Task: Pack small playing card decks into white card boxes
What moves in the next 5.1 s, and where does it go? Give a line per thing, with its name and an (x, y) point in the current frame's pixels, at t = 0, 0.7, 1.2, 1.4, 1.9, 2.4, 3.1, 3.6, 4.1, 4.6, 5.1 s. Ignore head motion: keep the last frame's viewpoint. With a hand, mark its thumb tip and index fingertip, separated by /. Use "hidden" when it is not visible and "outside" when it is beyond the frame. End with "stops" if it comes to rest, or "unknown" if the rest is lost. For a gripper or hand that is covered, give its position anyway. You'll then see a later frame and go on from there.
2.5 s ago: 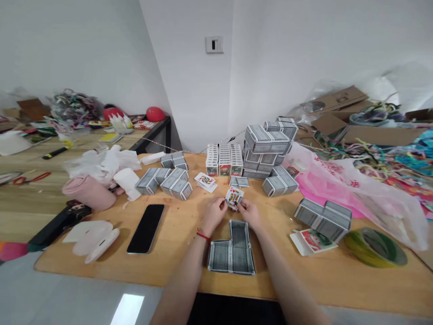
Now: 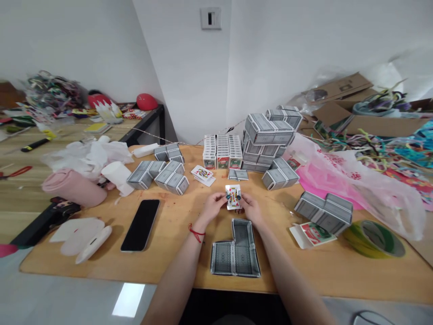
left hand: (228, 198)/(230, 198) (227, 196)/(229, 202) (228, 196)/(229, 201) (227, 196)/(227, 204) (230, 198)/(229, 208) (229, 198)/(231, 199) stops

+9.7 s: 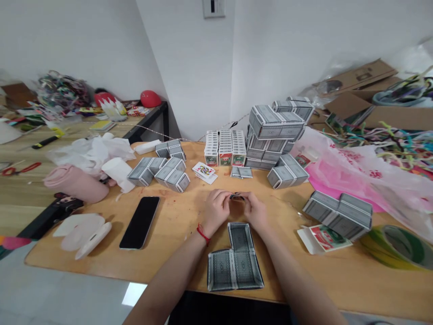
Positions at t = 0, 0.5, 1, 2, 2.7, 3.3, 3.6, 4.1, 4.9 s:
face playing card: (237, 197) (236, 196) (236, 196) (236, 198) (236, 197) (235, 197) (232, 192) (228, 199) (234, 196)
left hand: (228, 198)/(232, 197) (231, 198)/(231, 198) (227, 197)/(231, 195) (231, 198)/(228, 200) (231, 198)/(229, 199) (229, 198)/(230, 196) (226, 194)/(226, 195) (222, 193)/(224, 191) (228, 197)/(230, 191)
right hand: (246, 201)/(238, 197) (241, 199)/(239, 198) (244, 199)/(239, 194) (241, 200)/(237, 197) (241, 199)/(238, 198) (242, 194)/(241, 196) (241, 193)/(242, 194) (234, 198)/(232, 199) (240, 194)/(241, 190)

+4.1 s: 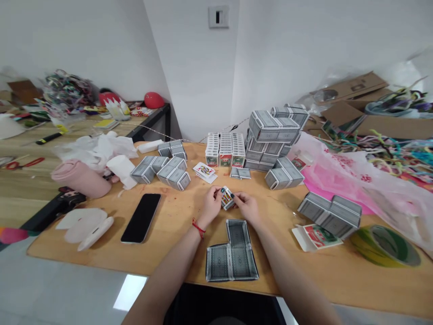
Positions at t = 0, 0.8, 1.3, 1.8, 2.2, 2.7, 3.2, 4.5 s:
left hand: (221, 192)/(223, 190) (227, 195)/(229, 191) (225, 193)/(228, 192) (226, 194)/(229, 192) (226, 196)/(228, 194) (225, 196)/(226, 194) (222, 196)/(225, 195) (229, 200)/(229, 201)
right hand: (233, 197)/(231, 198) (238, 193)/(240, 190) (237, 194)/(238, 191) (237, 194)/(237, 191) (236, 195)/(234, 195) (235, 197)/(234, 193) (233, 197)/(232, 195) (233, 196)/(233, 199)

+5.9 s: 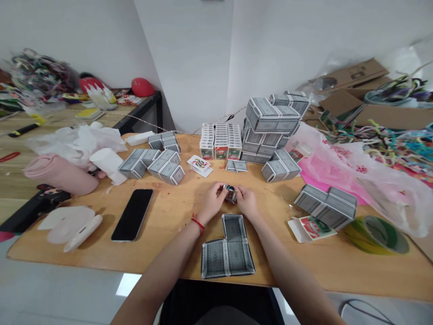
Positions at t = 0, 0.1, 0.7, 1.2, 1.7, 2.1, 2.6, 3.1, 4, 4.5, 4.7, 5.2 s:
right hand: (234, 188)/(230, 192) (234, 188)/(229, 192) (233, 192)/(228, 192) (233, 193)/(228, 193) (233, 193)/(226, 190) (233, 197)/(224, 188) (234, 192)/(230, 189) (237, 190)/(231, 189) (233, 191)/(228, 189) stops

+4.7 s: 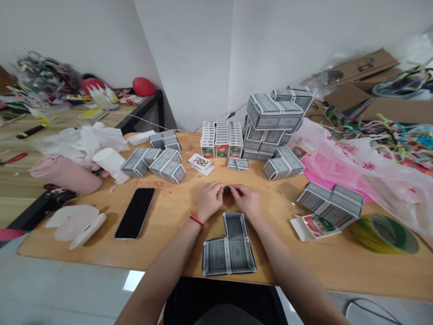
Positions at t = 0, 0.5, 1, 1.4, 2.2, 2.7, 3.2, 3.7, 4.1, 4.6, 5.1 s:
right hand: (232, 189)/(230, 188) (233, 188)/(233, 189) (233, 187)/(235, 186) (236, 189)/(234, 188) (237, 191)/(231, 189) (241, 191)/(233, 185) (235, 189)/(232, 182) (236, 193)/(234, 179) (236, 189)/(230, 184) (236, 189)/(231, 187) (236, 188)/(234, 187)

